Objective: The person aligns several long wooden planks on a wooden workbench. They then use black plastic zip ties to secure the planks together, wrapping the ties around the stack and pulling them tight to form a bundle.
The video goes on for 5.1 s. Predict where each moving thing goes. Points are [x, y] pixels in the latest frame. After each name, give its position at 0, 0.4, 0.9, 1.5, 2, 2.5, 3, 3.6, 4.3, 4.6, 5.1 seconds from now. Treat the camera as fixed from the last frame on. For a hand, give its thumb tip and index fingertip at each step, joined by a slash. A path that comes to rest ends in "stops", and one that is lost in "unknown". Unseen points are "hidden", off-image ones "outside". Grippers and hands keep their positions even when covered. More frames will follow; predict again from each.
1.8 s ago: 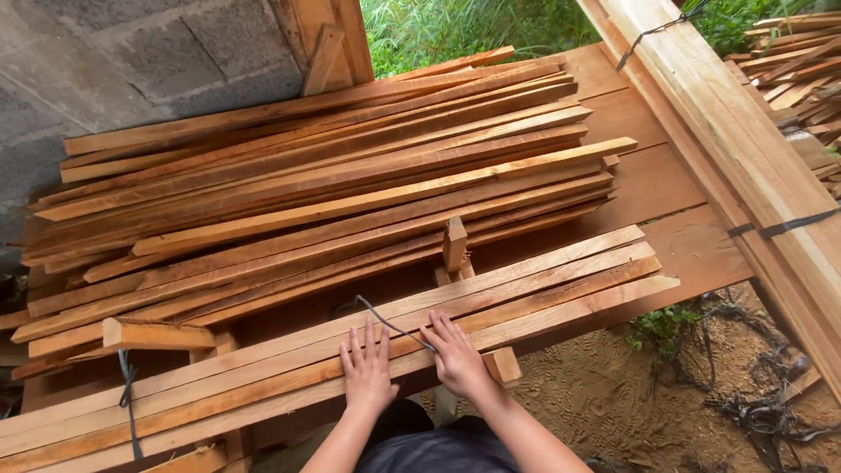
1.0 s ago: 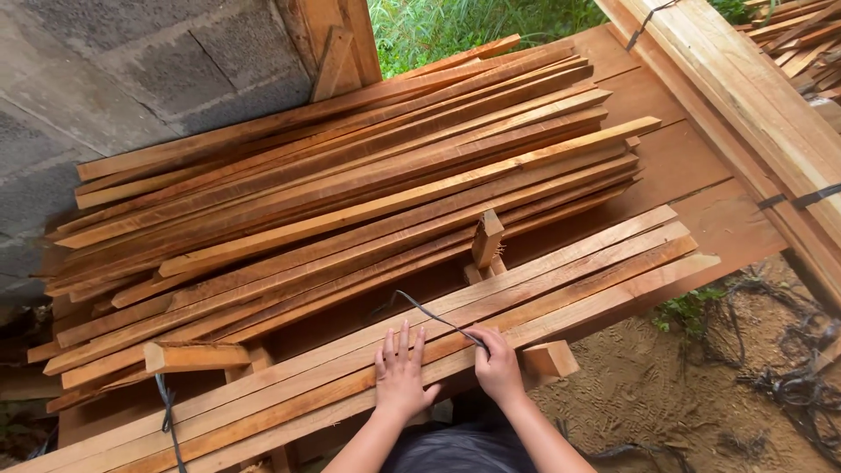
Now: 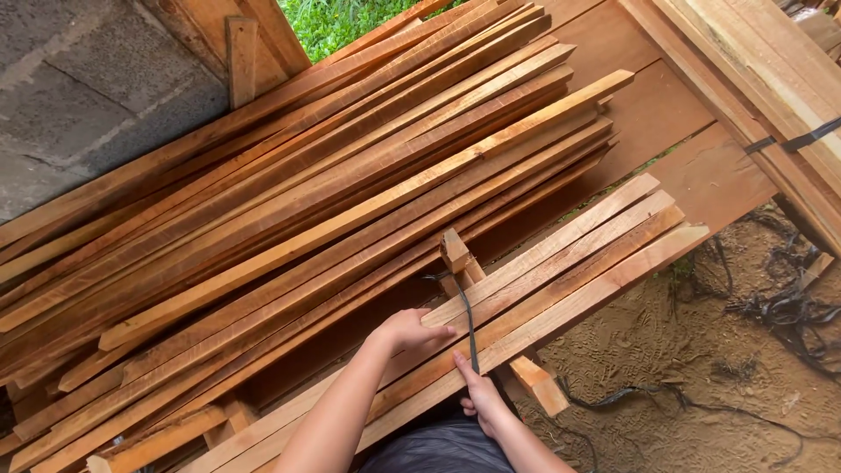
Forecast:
black plastic strap: [470, 328] [485, 321] [480, 323] [482, 323] [484, 322] [487, 314] [484, 310] [484, 311] [475, 324] [476, 302] [469, 373]
left hand: [452, 332]/[435, 322] [454, 343]/[424, 308] [459, 396]/[418, 311] [443, 397]/[424, 314] [449, 316]/[426, 310] [453, 316]/[445, 327] [449, 313]/[433, 315] [451, 397]/[424, 309] [442, 390]/[426, 313] stops
right hand: [456, 356]/[448, 370] [462, 345]/[453, 362] [460, 350]/[452, 370] [462, 344]/[454, 363] [465, 346]/[456, 344] [467, 344]/[455, 340] [463, 340]/[451, 335] [462, 340]/[452, 334] [461, 358]/[463, 361] [478, 274]/[469, 280] [483, 413]/[485, 407]

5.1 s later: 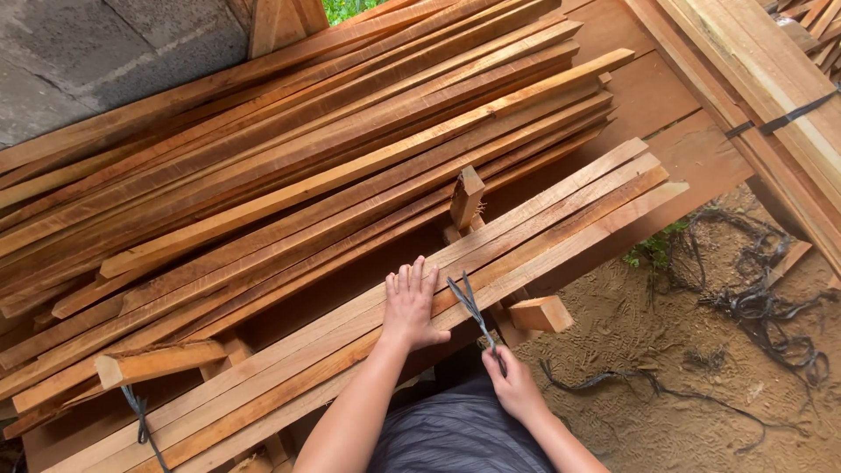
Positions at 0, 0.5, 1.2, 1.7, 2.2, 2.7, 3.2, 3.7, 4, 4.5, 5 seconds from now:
black plastic strap: [476, 318] [472, 349] hidden hidden [434, 262] [422, 225] [490, 301] [439, 255] [431, 254] [414, 241] [452, 283]
left hand: [447, 339]/[432, 266] [450, 341]/[431, 266] [461, 334]/[434, 263] [435, 260]/[421, 276] [437, 252]/[438, 261] [425, 211]/[426, 239] [414, 233]/[424, 262] [435, 269]/[434, 261] [435, 259]/[435, 272] [426, 245]/[433, 261] [432, 262]/[437, 280]
right hand: [485, 362]/[486, 358] [494, 357]/[490, 353] [502, 305]/[464, 306] [504, 293]/[463, 291] [507, 293]/[465, 297] [474, 338]/[478, 344] [425, 279]/[425, 268] [434, 255]/[439, 263] [435, 258]/[436, 255] [455, 319]/[477, 314] [424, 236]/[426, 251]

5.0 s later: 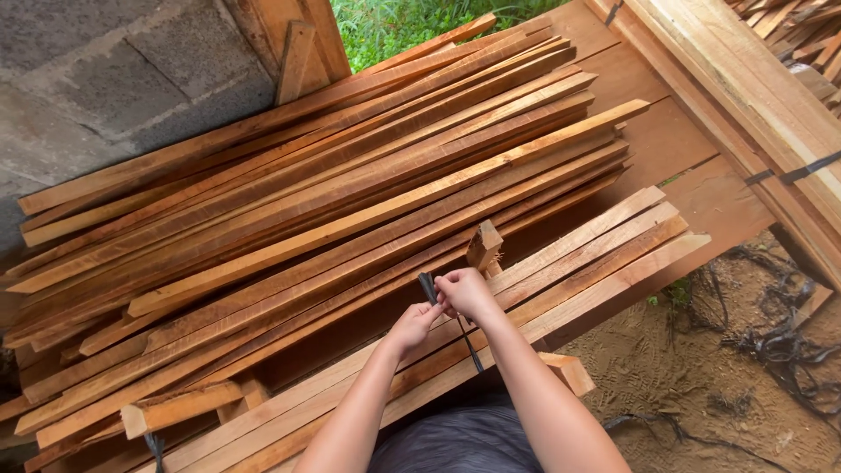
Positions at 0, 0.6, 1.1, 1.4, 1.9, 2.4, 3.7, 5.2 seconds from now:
black plastic strap: [460, 326] [452, 316] [447, 291] [434, 287] [444, 280] [448, 268] [425, 272] [443, 276]
left hand: [441, 302]/[446, 320] [445, 296]/[451, 310] [432, 288]/[431, 299] [442, 311]/[438, 300] [441, 311]/[442, 298] [431, 291]/[435, 301] [432, 272]/[432, 275] [437, 283]/[439, 283]
right hand: [435, 278]/[436, 293] [456, 336]/[457, 333] [452, 306]/[448, 308] [445, 299]/[445, 294] [450, 288]/[450, 293] [448, 278]/[443, 289] [426, 282]/[430, 291] [439, 278]/[451, 281]

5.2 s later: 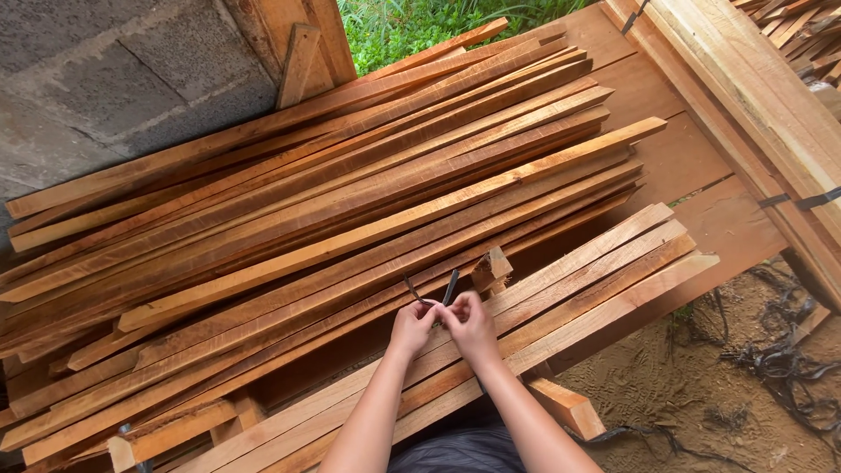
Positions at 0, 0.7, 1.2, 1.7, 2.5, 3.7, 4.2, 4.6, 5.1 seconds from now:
black plastic strap: [444, 301] [443, 323] [442, 324] [440, 323] [441, 329] [439, 324] [438, 324] [440, 332] [444, 328]
left hand: [438, 306]/[440, 306] [438, 313]/[438, 318] [437, 312]/[439, 319] [434, 306]/[438, 313] [425, 292]/[434, 305] [426, 295]/[434, 311] [424, 297]/[430, 311] [426, 296]/[433, 309] [433, 299]/[438, 313]
right hand: [440, 306]/[453, 308] [448, 326]/[447, 320] [450, 326]/[444, 325] [442, 322]/[439, 307] [450, 342]/[446, 341] [451, 333]/[450, 324] [455, 334]/[450, 323] [457, 344]/[451, 323] [463, 339]/[456, 323]

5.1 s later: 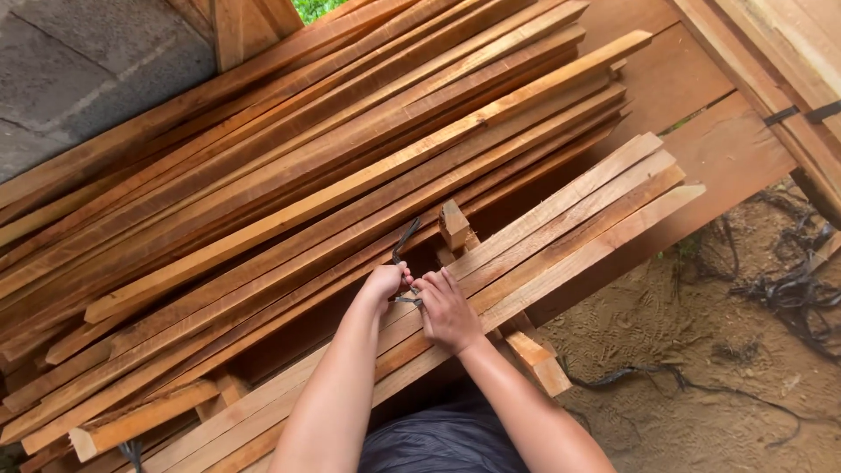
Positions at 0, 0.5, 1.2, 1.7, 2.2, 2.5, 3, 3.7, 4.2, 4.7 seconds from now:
black plastic strap: [410, 294] [412, 294] [411, 296] [410, 302] [410, 299] [402, 271] [393, 275] [416, 291] [415, 294] [405, 282]
left hand: [403, 267]/[408, 280] [400, 270]/[404, 274] [401, 267]/[406, 275] [400, 270]/[405, 279] [399, 267]/[405, 272] [396, 257]/[405, 272] [379, 251]/[391, 260] [399, 277]/[403, 273] [403, 276]/[408, 273] [405, 277]/[404, 280]
right hand: [422, 303]/[414, 288] [421, 313]/[417, 302] [422, 316]/[411, 303] [419, 321]/[407, 308] [414, 307]/[408, 300] [400, 269]/[394, 265] [389, 284]/[400, 282] [395, 267]/[399, 277] [397, 265]/[407, 279] [399, 281]/[397, 274]

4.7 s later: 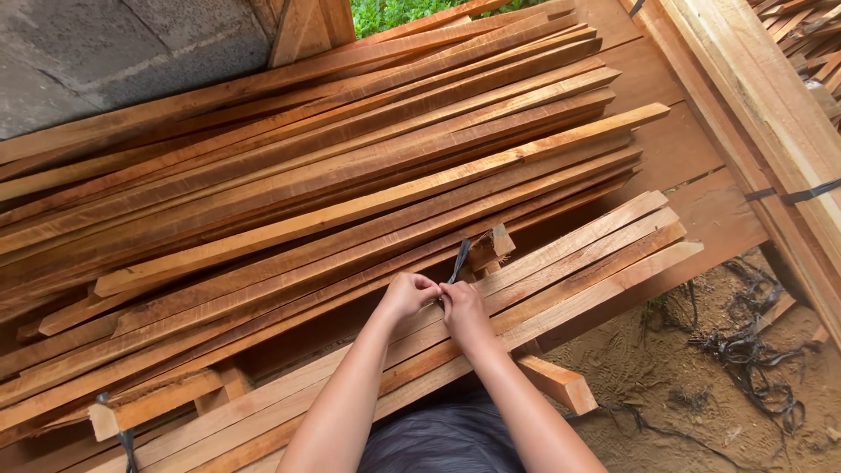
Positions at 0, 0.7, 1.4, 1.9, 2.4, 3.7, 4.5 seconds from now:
right hand: [442, 293]/[439, 286] [440, 296]/[435, 303] [439, 295]/[435, 300] [428, 299]/[442, 314] [442, 295]/[453, 304] [444, 281]/[447, 279] [444, 271]/[441, 278]

